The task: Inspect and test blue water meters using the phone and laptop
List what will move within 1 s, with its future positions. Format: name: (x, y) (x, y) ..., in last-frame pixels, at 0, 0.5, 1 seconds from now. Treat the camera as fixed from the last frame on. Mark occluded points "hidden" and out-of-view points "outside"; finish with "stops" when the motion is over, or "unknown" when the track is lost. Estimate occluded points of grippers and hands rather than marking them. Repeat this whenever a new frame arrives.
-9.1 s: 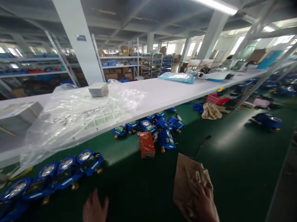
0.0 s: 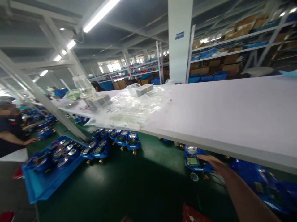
blue water meter: (194, 158) (150, 170) (106, 182)

